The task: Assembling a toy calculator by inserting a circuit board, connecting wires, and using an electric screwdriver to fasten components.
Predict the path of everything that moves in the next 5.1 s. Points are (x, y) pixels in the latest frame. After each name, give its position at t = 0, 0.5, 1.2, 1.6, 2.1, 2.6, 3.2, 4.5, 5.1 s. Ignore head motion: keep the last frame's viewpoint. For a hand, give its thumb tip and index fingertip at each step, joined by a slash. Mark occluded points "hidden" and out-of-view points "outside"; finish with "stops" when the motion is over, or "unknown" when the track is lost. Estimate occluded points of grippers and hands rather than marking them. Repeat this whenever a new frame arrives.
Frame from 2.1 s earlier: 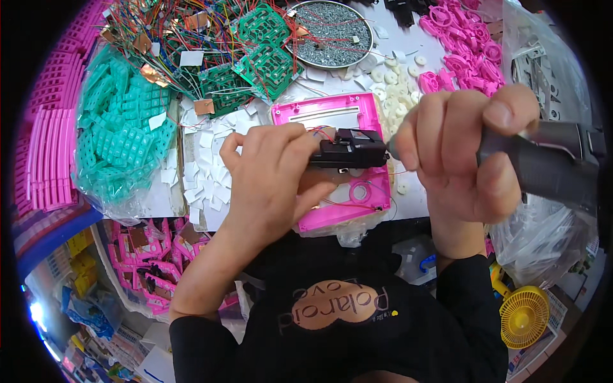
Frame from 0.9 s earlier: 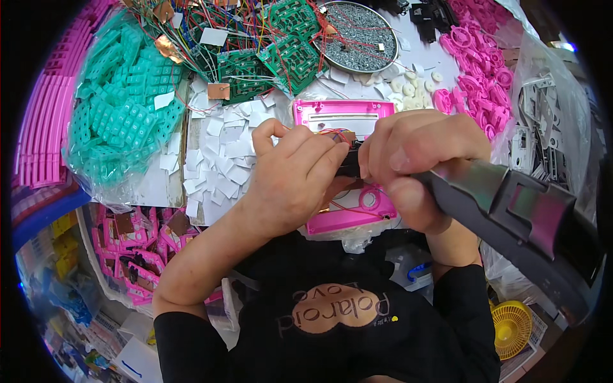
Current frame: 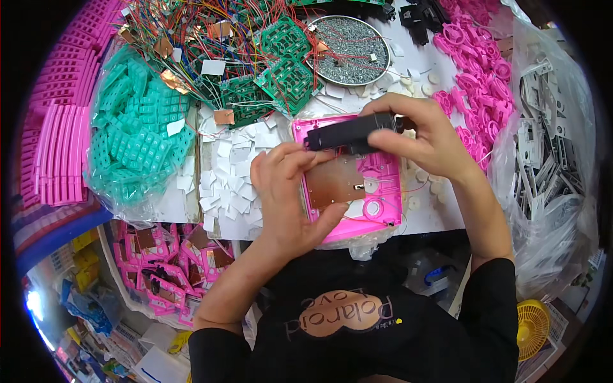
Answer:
gray electric screwdriver: (530, 42) (530, 42) (523, 107) (500, 131) (498, 153) (501, 148) (514, 26) stops
black plastic mechanism: (352, 132) (352, 167) (353, 170) (354, 174) (354, 176) (359, 171) (359, 165) (350, 130) (348, 133)
left hand: (342, 203)/(316, 154) (340, 196)/(336, 166) (340, 192)/(334, 164) (351, 197)/(341, 166) (350, 196)/(342, 166) (354, 193)/(351, 163) (347, 190)/(341, 158) (342, 191)/(336, 141) (340, 187)/(338, 139)
right hand: (374, 143)/(369, 121) (385, 180)/(389, 156) (490, 138)/(471, 23) (407, 156)/(406, 65) (383, 169)/(399, 99) (413, 169)/(422, 105) (392, 195)/(409, 148) (373, 116)/(386, 105) (375, 149)/(372, 125)

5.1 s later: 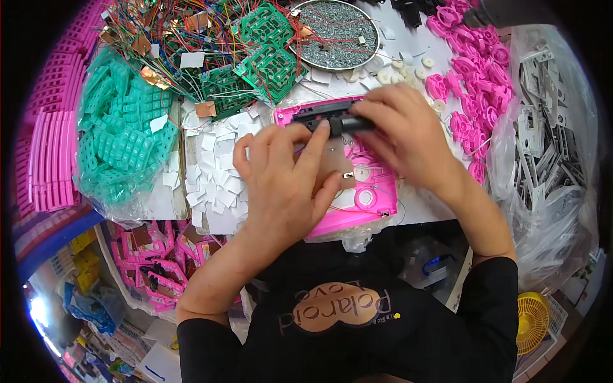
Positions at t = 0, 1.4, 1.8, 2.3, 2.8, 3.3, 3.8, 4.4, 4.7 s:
gray electric screwdriver: (512, 11) (541, 116) (534, 133) (491, 63) (461, 9) (479, 6) (490, 5) stops
black plastic mechanism: (333, 119) (356, 112) (352, 111) (348, 115) (324, 131) hidden hidden hidden hidden
pink calculator casing with circuit board: (341, 169) (348, 167) (348, 167) (346, 168) (348, 166) (159, 314) hidden hidden hidden
small pink ring piece: hidden hidden hidden hidden (436, 86) (436, 86) (443, 105) (356, 170) (356, 170)
left hand: (327, 176)/(323, 125) (353, 132)/(355, 128) (351, 140)/(353, 132) (344, 135)/(341, 113) (302, 161)/(306, 129) (141, 301)/(136, 287) (329, 232)/(347, 209) (342, 238)/(353, 200) (342, 236)/(348, 188)
right hand: (363, 134)/(358, 109) (535, 114)/(510, 22) (521, 155)/(509, 61) (393, 54)/(397, 42) unknown

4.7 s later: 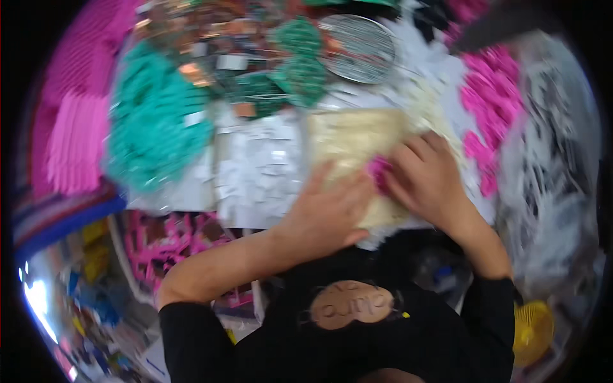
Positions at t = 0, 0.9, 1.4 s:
small pink ring piece: (380, 173) (388, 175) (431, 183)
right hand: (391, 176)/(393, 162) (382, 199)/(390, 167) (446, 239)/(422, 201)

